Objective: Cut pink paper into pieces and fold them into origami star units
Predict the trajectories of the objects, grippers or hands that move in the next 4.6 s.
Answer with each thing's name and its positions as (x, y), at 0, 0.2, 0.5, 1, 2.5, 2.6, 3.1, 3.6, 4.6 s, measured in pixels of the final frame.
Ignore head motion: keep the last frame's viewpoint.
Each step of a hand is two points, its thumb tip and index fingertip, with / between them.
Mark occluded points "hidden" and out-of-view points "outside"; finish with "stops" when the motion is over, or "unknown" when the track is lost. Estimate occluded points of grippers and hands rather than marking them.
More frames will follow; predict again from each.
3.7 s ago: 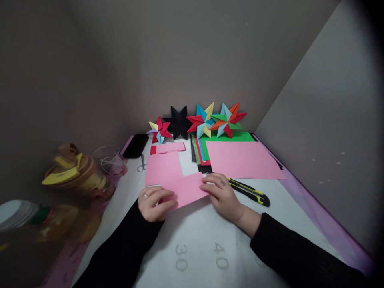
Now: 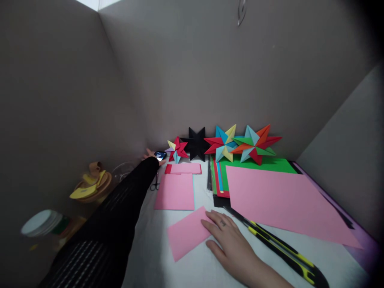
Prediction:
small pink paper square with center crease: (190, 233) (190, 233) (190, 233) (190, 233) (190, 233) (190, 233) (186, 234) (187, 238) (191, 244)
left hand: (167, 160)/(153, 148) (165, 168)/(152, 153) (166, 164)/(157, 151) (195, 245)/(195, 218) unknown
right hand: (211, 241)/(202, 223) (210, 242)/(201, 224) (210, 242)/(201, 223) (210, 243)/(201, 224) (215, 242)/(215, 226) (214, 237)/(214, 220) (208, 231)/(212, 207) (218, 226)/(217, 208) (215, 239)/(214, 212)

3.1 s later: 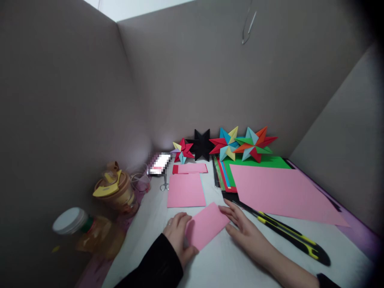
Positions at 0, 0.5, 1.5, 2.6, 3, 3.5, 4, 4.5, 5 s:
small pink paper square with center crease: (206, 226) (209, 228) (215, 231) (219, 234) (217, 239) (212, 249) (207, 230) (204, 226) (204, 226)
left hand: (189, 249)/(191, 219) (190, 244)/(193, 215) (186, 238)/(197, 217) (199, 235)/(198, 229) (200, 238)/(196, 223) (196, 246)/(201, 248) (182, 226)/(182, 218) (204, 267)/(211, 242) (209, 269)/(208, 252)
right hand: (227, 221)/(225, 200) (237, 214)/(232, 200) (237, 225)/(231, 203) (234, 215)/(232, 205) (233, 217)/(231, 206) (231, 256)/(216, 252) (231, 238)/(216, 236) (226, 250)/(207, 243) (231, 248)/(213, 245)

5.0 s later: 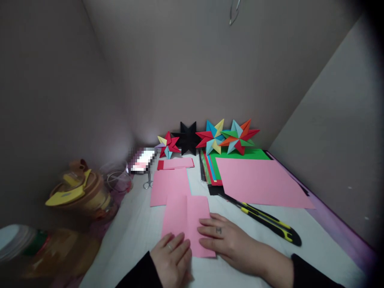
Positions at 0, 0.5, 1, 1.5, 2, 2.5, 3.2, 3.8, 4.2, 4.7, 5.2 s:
small pink paper square with center crease: (188, 225) (191, 225) (190, 223) (190, 224) (192, 226) (192, 224) (192, 225) (191, 225) (189, 236) stops
left hand: (194, 269)/(193, 251) (198, 271)/(198, 261) (197, 275)/(199, 258) (195, 276)/(193, 272) (160, 167)/(148, 156) (152, 161)/(130, 149) (161, 152)/(137, 144) (193, 264)/(196, 254) (193, 272)/(197, 263) (194, 279)/(199, 278) (190, 271)/(204, 254)
right hand: (215, 245)/(198, 244) (217, 242)/(213, 250) (210, 231)/(211, 236) (213, 236)/(210, 241) (216, 236)/(211, 243) (217, 235)/(211, 240) (218, 235)/(211, 241) (216, 241)/(212, 247) (215, 244)/(214, 250) (207, 240)/(208, 246) (203, 234)/(204, 240)

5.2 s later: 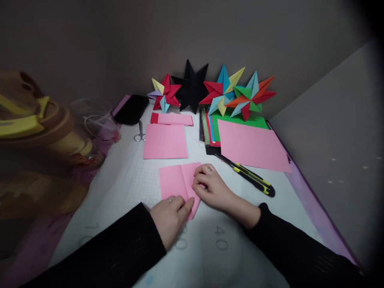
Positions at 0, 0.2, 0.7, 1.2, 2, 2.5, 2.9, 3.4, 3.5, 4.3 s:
left hand: (179, 210)/(193, 199) (180, 210)/(193, 200) (180, 211)/(192, 200) (180, 211)/(192, 200) (187, 212)/(193, 201) (190, 228)/(194, 215) (188, 239)/(195, 215) (188, 239)/(195, 216) (188, 239)/(195, 217) (189, 240)/(196, 213)
right hand: (196, 185)/(196, 189) (196, 184)/(196, 188) (196, 183)/(197, 187) (194, 183)/(196, 186) (206, 212)/(193, 211) (209, 214)/(194, 211) (209, 214)/(194, 210) (208, 213)/(193, 209) (208, 213)/(193, 209) (191, 190)/(193, 192)

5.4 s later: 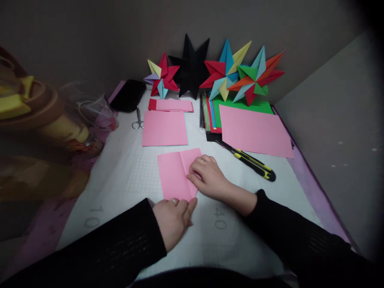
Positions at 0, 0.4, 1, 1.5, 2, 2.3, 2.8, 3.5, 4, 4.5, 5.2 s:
small pink paper square with center crease: (181, 174) (180, 174) (180, 172) (179, 173) (181, 172) (182, 172) (182, 170) (183, 172) (183, 178) (198, 175) (197, 172)
left hand: (188, 219)/(194, 199) (188, 220)/(194, 199) (189, 217)/(194, 191) (188, 217)/(192, 190) (187, 217)/(191, 191) (187, 216)/(189, 194) (185, 214)/(186, 194) (183, 212)/(192, 193) (165, 180)/(160, 172) (180, 204)/(194, 188) (186, 203)/(191, 183)
right hand: (188, 175)/(191, 176) (189, 174)/(192, 175) (191, 171)/(195, 173) (191, 171)/(195, 173) (202, 177)/(195, 174) (204, 194)/(197, 182) (208, 182)/(203, 171) (209, 211)/(197, 209) (204, 198)/(192, 190) (207, 199)/(198, 199) (204, 200)/(198, 196)

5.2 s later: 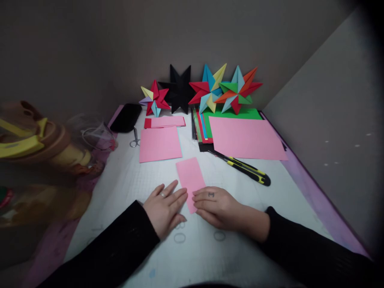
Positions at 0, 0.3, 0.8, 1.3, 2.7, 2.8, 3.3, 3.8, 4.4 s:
small pink paper square with center crease: (191, 183) (192, 183) (192, 183) (195, 184) (174, 183) (174, 185) stops
left hand: (184, 216)/(188, 195) (177, 190)/(179, 173) (179, 214)/(188, 195) (186, 233)/(195, 223) (180, 231)/(176, 213) (179, 224)/(174, 212) (178, 228)/(182, 213) (178, 234)/(182, 219) (179, 232)/(183, 213)
right hand: (199, 211)/(193, 208) (199, 210)/(194, 209) (199, 209)/(194, 208) (215, 183)/(212, 166) (199, 216)/(189, 201) (199, 223)/(186, 206) (195, 223)/(184, 203) (195, 218)/(185, 206) (197, 194)/(194, 187)

